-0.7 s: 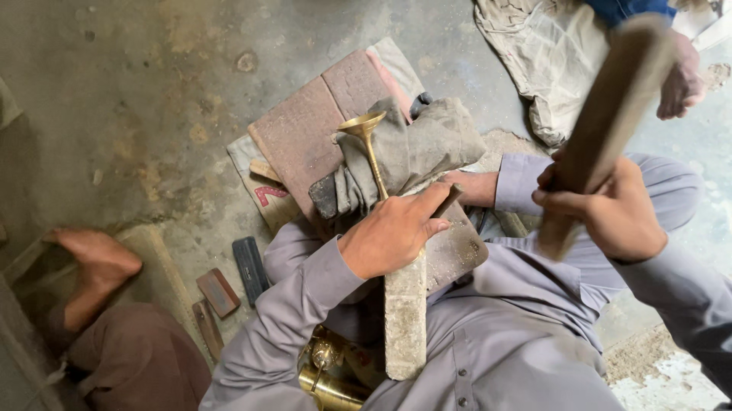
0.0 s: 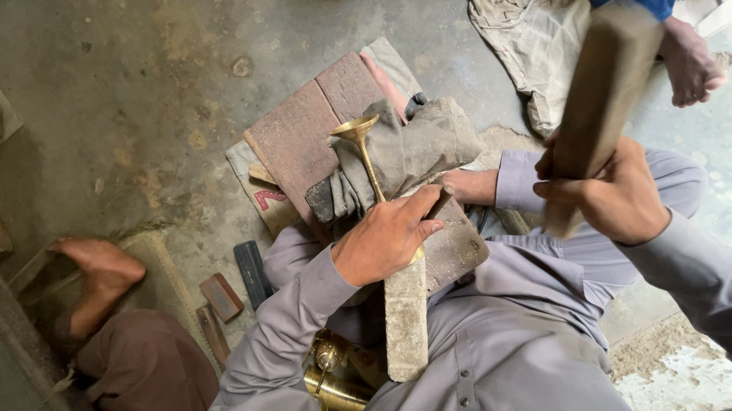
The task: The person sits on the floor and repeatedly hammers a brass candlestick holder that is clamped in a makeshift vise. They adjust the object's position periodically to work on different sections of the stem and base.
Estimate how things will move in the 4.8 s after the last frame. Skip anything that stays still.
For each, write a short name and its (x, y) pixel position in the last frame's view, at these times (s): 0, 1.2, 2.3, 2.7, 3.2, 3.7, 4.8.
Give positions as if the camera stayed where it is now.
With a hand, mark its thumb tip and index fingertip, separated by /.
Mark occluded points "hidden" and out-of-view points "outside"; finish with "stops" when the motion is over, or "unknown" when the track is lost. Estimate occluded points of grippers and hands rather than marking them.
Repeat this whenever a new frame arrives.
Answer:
wooden mallet stick: (595, 120) (545, 148) (573, 183) (621, 116) (550, 171) (539, 183) (590, 213)
small metal chisel: (438, 203) (435, 203) (421, 188) (414, 212) (416, 212) (405, 220) (318, 198)
left hand: (440, 224)/(438, 190) (441, 225)/(439, 185) (415, 210)/(412, 184) (426, 226)/(414, 196) (421, 232)/(412, 203) (415, 238)/(408, 204) (336, 202)/(326, 180)
right hand: (544, 190)/(546, 158) (559, 186)/(545, 161) (578, 191)/(572, 158) (554, 182)/(557, 139) (552, 193)/(542, 172) (550, 192)/(546, 158) (561, 213)/(593, 195)

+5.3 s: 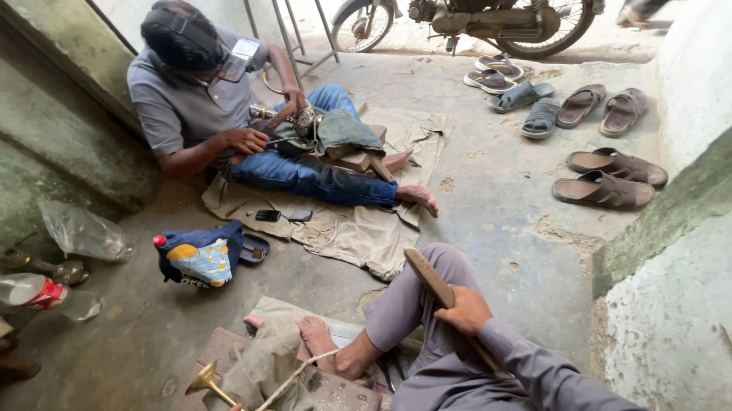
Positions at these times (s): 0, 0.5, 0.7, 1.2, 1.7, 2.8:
wooden mallet stick: (450, 304) (460, 309) (474, 299) (430, 280) (329, 256) (390, 279)
small metal chisel: outside outside outside outside (288, 381) outside
right hand: (436, 312)/(440, 292) (443, 315)/(453, 295) (458, 311)/(473, 297) (436, 312)/(431, 285) (340, 305)/(326, 269) (411, 292)/(391, 270)

